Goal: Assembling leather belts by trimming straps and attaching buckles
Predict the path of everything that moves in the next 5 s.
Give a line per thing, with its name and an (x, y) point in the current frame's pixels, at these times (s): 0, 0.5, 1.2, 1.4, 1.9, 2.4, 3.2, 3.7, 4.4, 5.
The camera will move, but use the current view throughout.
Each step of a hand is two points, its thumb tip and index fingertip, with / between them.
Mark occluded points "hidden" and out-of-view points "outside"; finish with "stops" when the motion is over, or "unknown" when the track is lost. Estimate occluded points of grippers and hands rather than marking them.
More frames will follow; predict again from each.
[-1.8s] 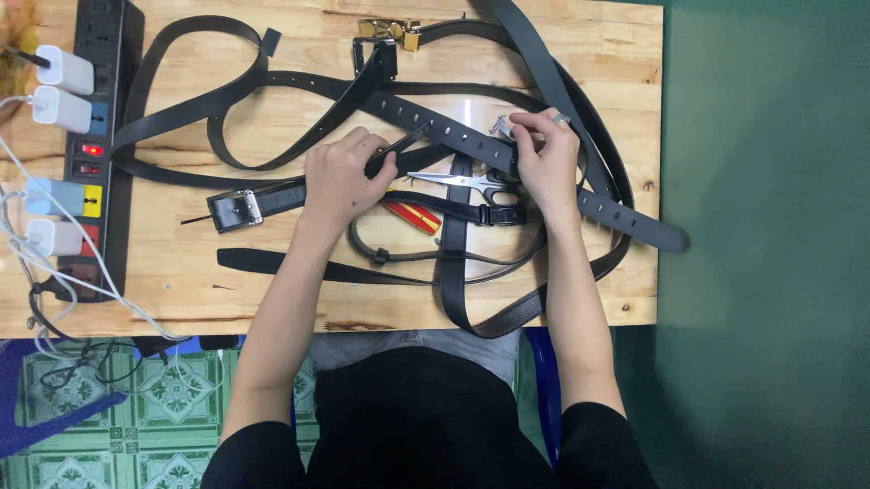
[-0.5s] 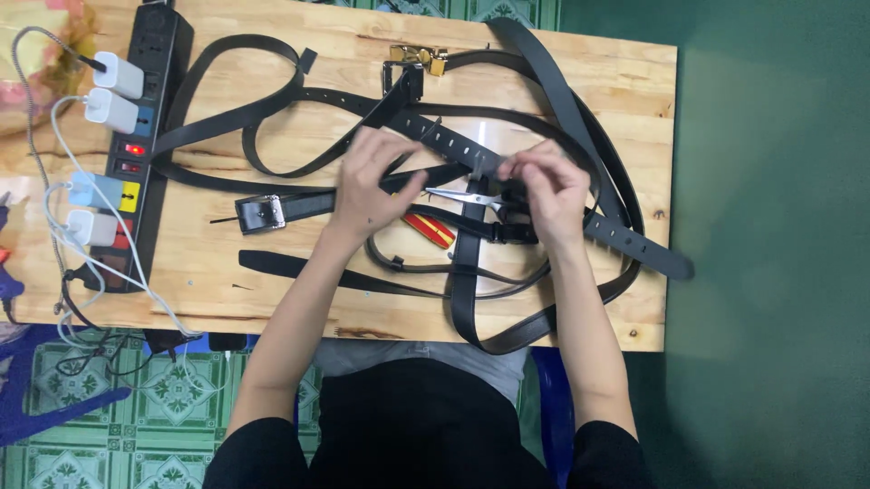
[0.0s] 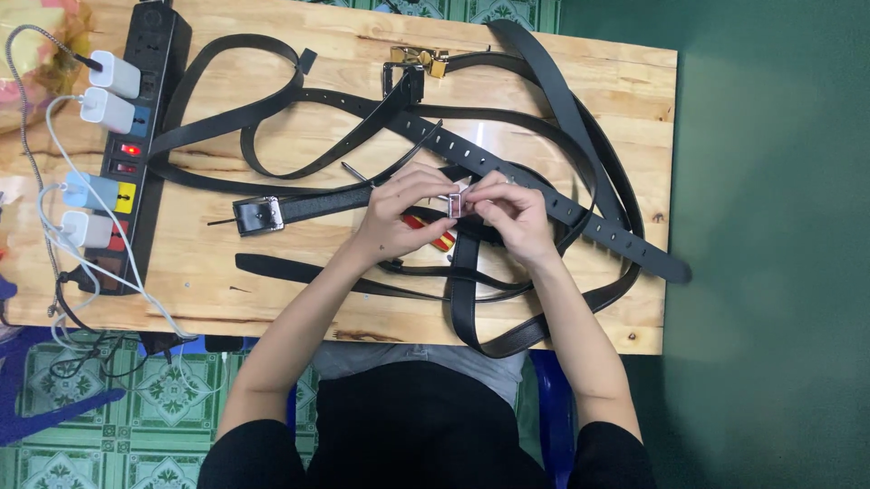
left hand: (462, 219)/(461, 193) (450, 202)/(453, 180) (445, 209)/(454, 193) (442, 210)/(451, 194) (441, 206)/(448, 184) (442, 205)/(444, 179) (450, 214)/(454, 205) (443, 208)/(449, 205) (392, 156)/(375, 131) (261, 122)/(233, 84)
right hand: (474, 204)/(466, 198) (462, 210)/(464, 195) (459, 203)/(465, 185) (456, 201)/(464, 183) (457, 199)/(459, 182) (465, 191)/(463, 182) (451, 204)/(453, 196) (457, 202)/(458, 192) (463, 198)/(466, 187) (465, 196)/(468, 183)

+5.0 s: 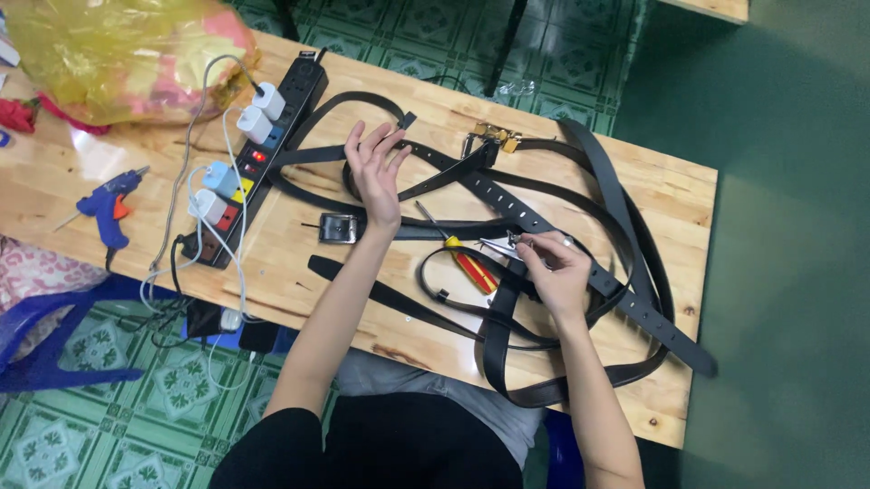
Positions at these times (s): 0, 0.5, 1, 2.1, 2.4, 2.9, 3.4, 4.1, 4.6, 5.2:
small silver belt buckle: (515, 239) (572, 221) (595, 219) (587, 231) (587, 228) (589, 237) stops
brown and gray towel: hidden hidden (425, 125) (478, 210) (477, 213) (490, 222) (514, 177) (485, 155) (516, 149) (550, 168)
left hand: (374, 152)/(359, 122) (244, 87)/(265, 51) (415, 108)/(395, 64) (456, 216)/(468, 162) (450, 215)/(465, 163) (461, 233)/(476, 169) (468, 167)/(480, 110) (494, 75)/outside (379, 60)/outside (398, 106)/(402, 84)
right hand: (518, 245)/(524, 234) (577, 227)/(579, 220) (587, 219)/(593, 211) (589, 239)/(587, 226) (601, 241)/(589, 225) (539, 242)/(522, 227) (568, 224)/(588, 209) (525, 204)/(508, 197) (677, 185)/(693, 167) (683, 212)/(713, 176)

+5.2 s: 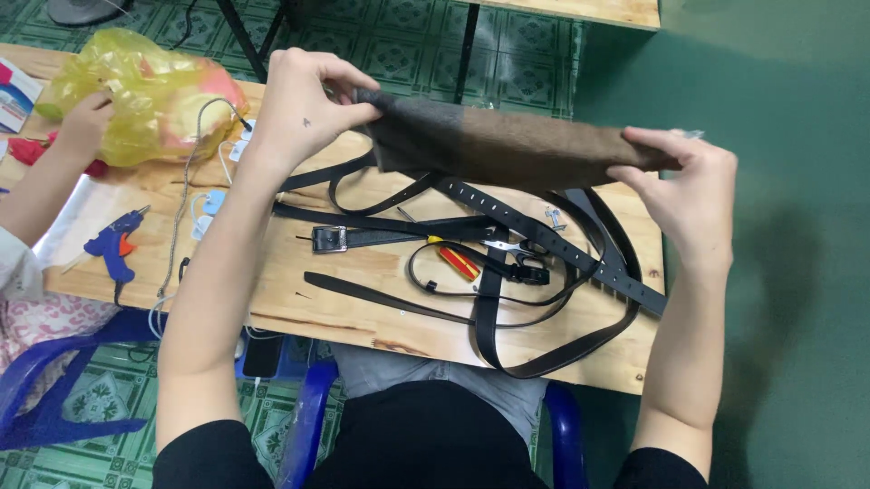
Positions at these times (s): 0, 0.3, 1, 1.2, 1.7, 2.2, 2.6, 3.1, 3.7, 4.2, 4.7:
brown and gray towel: (503, 145) (512, 174) (470, 178) (467, 184) (491, 219) (497, 229) (507, 199) (494, 220) (520, 179) (562, 199) (560, 204)
left hand: (376, 111)/(377, 94) (367, 115)/(356, 112) (452, 130)/(463, 122) (479, 155)/(471, 111) (475, 154)/(490, 130) (463, 220)/(455, 206) (466, 203)/(425, 123) (456, 211)/(470, 184) (463, 165)/(478, 158) (460, 223)/(463, 206) (471, 195)/(477, 195)
right hand: (613, 168)/(629, 136) (657, 155)/(666, 157) (474, 142)/(482, 140) (498, 139)/(462, 138) (542, 213)/(497, 178) (507, 219)/(511, 208) (525, 223)/(536, 189) (532, 215)/(540, 188) (609, 165)/(578, 161) (561, 189)/(575, 180) (580, 203)/(582, 195)

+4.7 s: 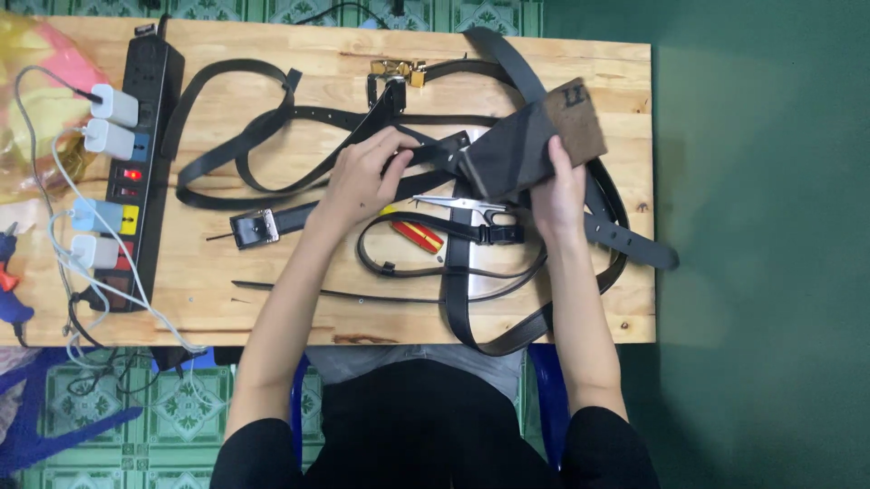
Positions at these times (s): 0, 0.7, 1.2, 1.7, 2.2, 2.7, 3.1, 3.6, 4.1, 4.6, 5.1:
brown and gray towel: (530, 141) (492, 159) (474, 187) (479, 184) (460, 218) (464, 221) (463, 238) (474, 239) (483, 239) (484, 219) (475, 219)
black leather strap without buckle: (224, 152) (240, 161) (218, 157) (212, 160) (213, 168) (227, 168) (226, 161) (225, 154) (210, 147) (201, 143) (212, 149)
left hand: (413, 157)/(420, 153) (445, 175)/(441, 158) (439, 183)/(431, 169) (441, 207)/(439, 189) (435, 191)/(435, 185) (442, 202)/(438, 193) (445, 216)/(451, 183) (441, 215)/(440, 189) (412, 194)/(406, 171) (364, 167)/(360, 125) (393, 193)/(400, 150)
right hand: (555, 138)/(557, 124) (577, 155)/(508, 123) (527, 157)/(472, 154) (532, 158)/(487, 143) (528, 165)/(451, 184) (460, 223)/(454, 178) (458, 217)/(444, 189) (463, 204)/(455, 214) (477, 205)/(473, 217) (481, 182)/(480, 194) (479, 163)/(474, 182)

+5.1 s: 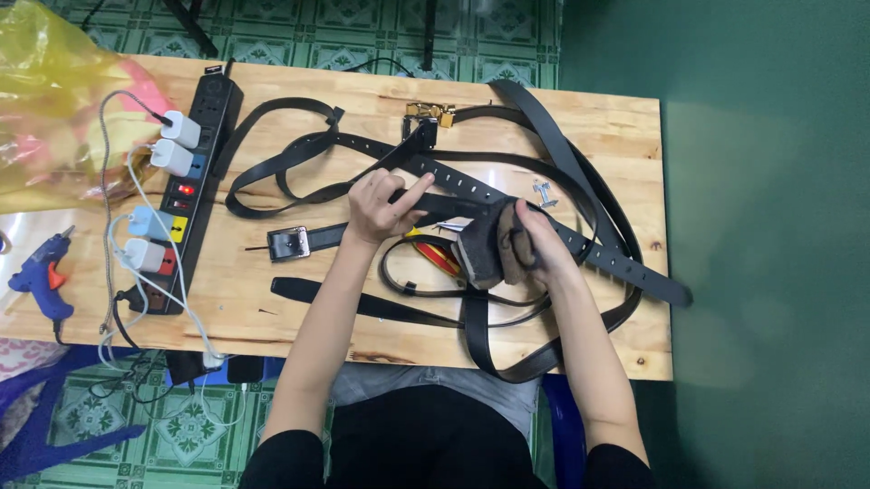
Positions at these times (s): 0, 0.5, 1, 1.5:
brown and gray towel: (498, 244) (497, 256) (486, 264) (483, 271)
black leather strap without buckle: (268, 167) (289, 163) (293, 157) (282, 163)
left hand: (424, 214)/(433, 177) (450, 236)/(467, 209) (468, 254)/(472, 232) (454, 251)/(442, 224)
right hand: (504, 192)/(498, 212) (514, 201)/(504, 220) (493, 219)/(503, 253) (472, 240)/(484, 258)

